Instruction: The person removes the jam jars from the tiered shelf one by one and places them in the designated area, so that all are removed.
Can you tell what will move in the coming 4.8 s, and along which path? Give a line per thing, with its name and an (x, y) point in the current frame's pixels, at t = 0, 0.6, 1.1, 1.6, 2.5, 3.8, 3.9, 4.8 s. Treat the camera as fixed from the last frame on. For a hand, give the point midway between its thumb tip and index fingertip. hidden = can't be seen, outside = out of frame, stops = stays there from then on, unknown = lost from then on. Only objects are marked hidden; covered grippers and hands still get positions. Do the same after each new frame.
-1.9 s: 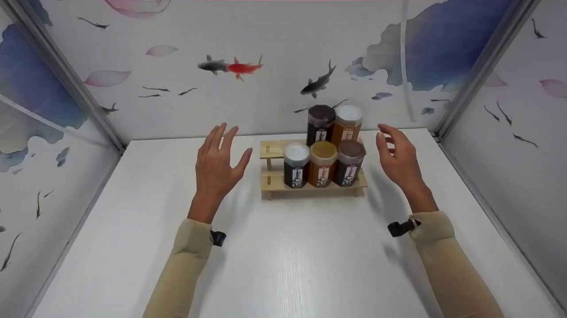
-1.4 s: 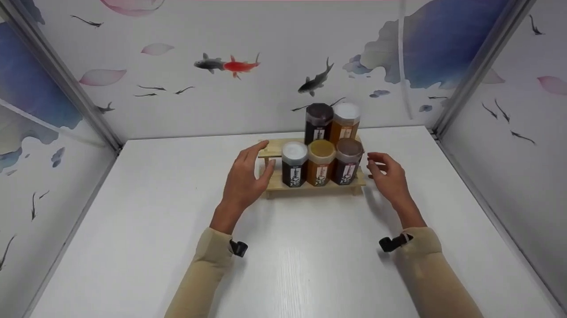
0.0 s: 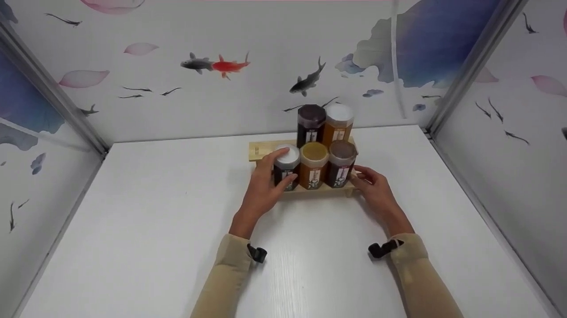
black jam jar with white lid: (286, 168) (286, 168) (282, 168) (266, 166) (234, 166) (233, 160) stops
left hand: (296, 164) (295, 164) (293, 164) (274, 158) (244, 160) (238, 155) (237, 155) (288, 158)

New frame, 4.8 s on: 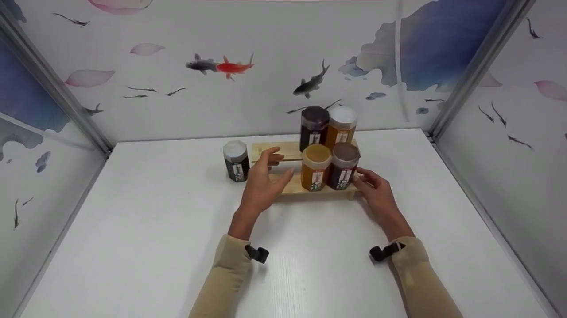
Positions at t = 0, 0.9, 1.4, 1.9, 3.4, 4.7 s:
orange jam jar with yellow lid: (315, 168) (315, 167) (315, 167) (313, 169) (221, 141) (211, 165)
left hand: (291, 159) (319, 166) (320, 167) (318, 168) (224, 140) (213, 161)

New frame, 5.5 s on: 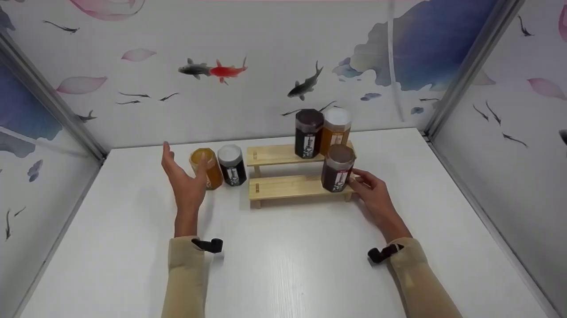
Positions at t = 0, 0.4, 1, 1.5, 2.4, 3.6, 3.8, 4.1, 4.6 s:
dark red jam jar with brown lid: (338, 169) (338, 169) (338, 169) (337, 169) (335, 170) (297, 145) (277, 145) (245, 148) (193, 148)
left hand: (194, 150) (253, 150) (325, 180) (337, 173) (337, 172) (298, 147) (280, 147) (248, 149) (196, 151)

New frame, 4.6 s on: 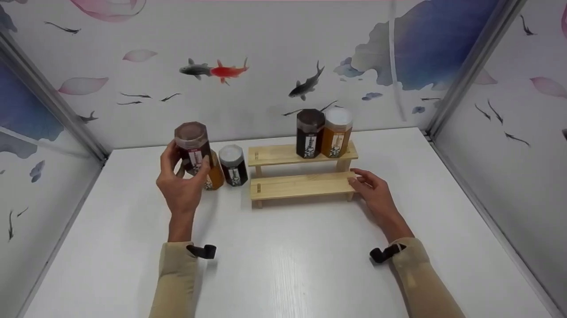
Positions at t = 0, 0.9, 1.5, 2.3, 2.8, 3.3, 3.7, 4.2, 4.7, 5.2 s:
dark red jam jar with brown lid: (194, 148) (174, 164) (180, 175) stops
dark purple jam jar with dark lid: (310, 133) (310, 133) (310, 133) (310, 133) (310, 133) (310, 133) (310, 133) (311, 133) (302, 142) (286, 150)
left hand: (198, 151) (177, 164) (183, 174) (168, 155) (238, 154) (285, 153) (306, 141) (311, 138) (306, 145) (289, 153)

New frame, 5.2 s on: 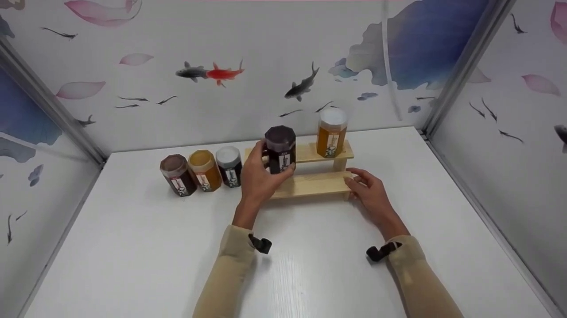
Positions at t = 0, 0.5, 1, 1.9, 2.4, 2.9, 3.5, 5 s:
dark purple jam jar with dark lid: (281, 150) (257, 157) (242, 170) (230, 186) stops
left hand: (285, 153) (263, 160) (249, 171) (237, 186) (240, 187) (240, 188) (234, 177) (330, 140)

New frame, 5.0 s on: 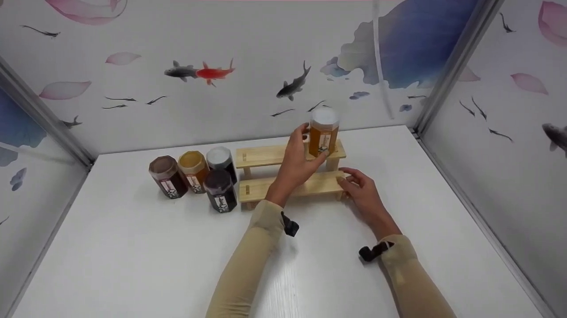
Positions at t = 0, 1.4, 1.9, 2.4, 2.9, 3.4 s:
amber jam jar with white lid: (323, 133) (288, 152) (238, 154) (195, 160) (174, 171) (183, 184)
left hand: (322, 139) (293, 153) (244, 156) (200, 161) (179, 170) (189, 185)

